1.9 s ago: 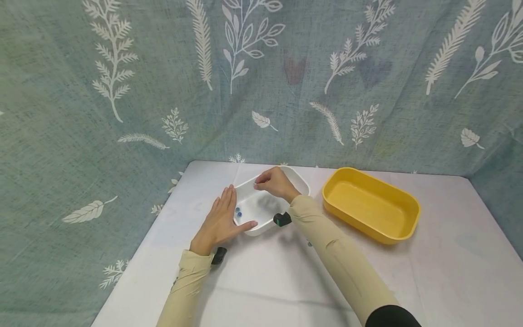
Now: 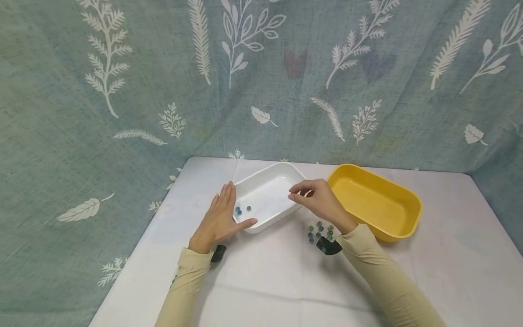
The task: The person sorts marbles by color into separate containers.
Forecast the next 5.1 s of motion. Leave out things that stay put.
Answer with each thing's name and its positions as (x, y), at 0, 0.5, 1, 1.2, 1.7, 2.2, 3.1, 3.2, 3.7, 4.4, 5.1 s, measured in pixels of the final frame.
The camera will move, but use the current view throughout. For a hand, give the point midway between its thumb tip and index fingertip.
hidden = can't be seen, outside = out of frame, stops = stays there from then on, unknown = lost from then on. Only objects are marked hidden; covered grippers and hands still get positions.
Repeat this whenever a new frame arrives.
blue glass marble: (311, 241) (311, 241) (311, 241) (311, 241) (311, 241) (311, 241) (310, 241) (310, 241) (310, 239) (309, 235) (307, 218)
right hand: (279, 195) (297, 217) (304, 232) (305, 235) (304, 241) (301, 243) (301, 243) (301, 243) (300, 242) (299, 237) (297, 221)

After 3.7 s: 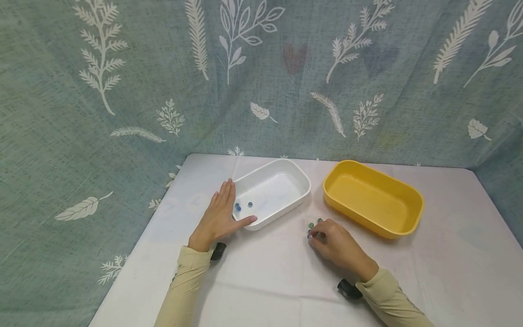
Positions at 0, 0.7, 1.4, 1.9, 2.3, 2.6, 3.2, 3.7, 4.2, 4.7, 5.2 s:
blue glass marble: (310, 237) (309, 232) (308, 215) (304, 200) (295, 191) (284, 181) (267, 171) (259, 170) (257, 172) (258, 175) (259, 178)
right hand: (300, 239) (299, 235) (297, 219) (292, 202) (283, 192) (273, 182) (257, 170) (249, 168) (248, 170) (248, 172) (248, 176)

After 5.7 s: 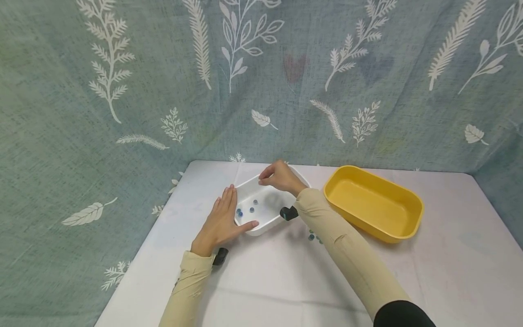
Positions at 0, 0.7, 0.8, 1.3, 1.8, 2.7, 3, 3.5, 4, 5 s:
right hand: (250, 181) (265, 176) (269, 180) (289, 203) (302, 219) (305, 234) (303, 235) (302, 238) (300, 238) (300, 229)

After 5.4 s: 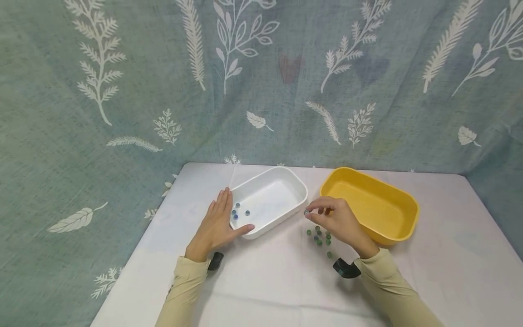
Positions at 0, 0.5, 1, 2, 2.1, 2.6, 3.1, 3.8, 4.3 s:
blue glass marble: (306, 213) (295, 198) (286, 187) (261, 178) (260, 179) (254, 182) (252, 184) (252, 188) (252, 191)
right hand: (296, 214) (284, 201) (275, 189) (251, 179) (250, 179) (244, 181) (243, 184) (242, 187) (241, 190)

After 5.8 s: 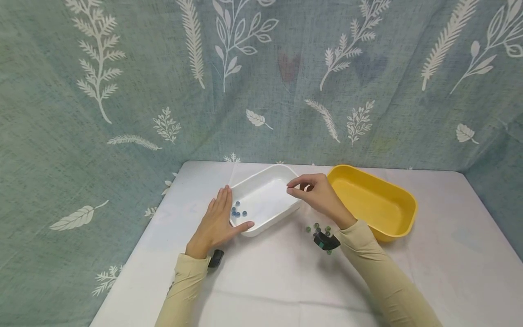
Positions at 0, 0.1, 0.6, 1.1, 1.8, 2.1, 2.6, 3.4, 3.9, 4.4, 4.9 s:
blue glass marble: (318, 230) (318, 230) (318, 230) (318, 230) (318, 230) (318, 229) (318, 230) (315, 220) (305, 201) (291, 190) (275, 182)
right hand: (277, 190) (282, 192) (300, 208) (311, 224) (309, 232) (307, 233) (307, 233) (306, 223) (296, 204) (282, 193) (267, 183)

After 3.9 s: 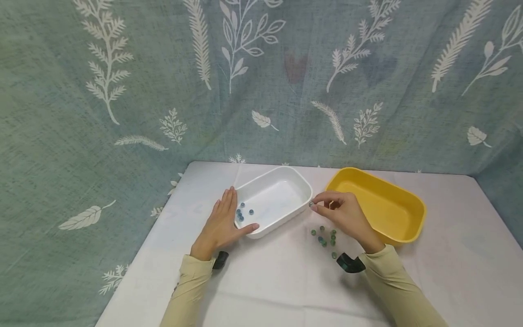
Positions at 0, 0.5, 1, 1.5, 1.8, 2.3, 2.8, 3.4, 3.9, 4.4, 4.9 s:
blue glass marble: (311, 204) (297, 194) (282, 185) (265, 178) (260, 180) (257, 184) (255, 188) (244, 212) stops
right hand: (302, 206) (287, 195) (272, 185) (256, 177) (251, 179) (247, 183) (246, 186) (246, 187) (253, 182) (279, 191) (304, 212)

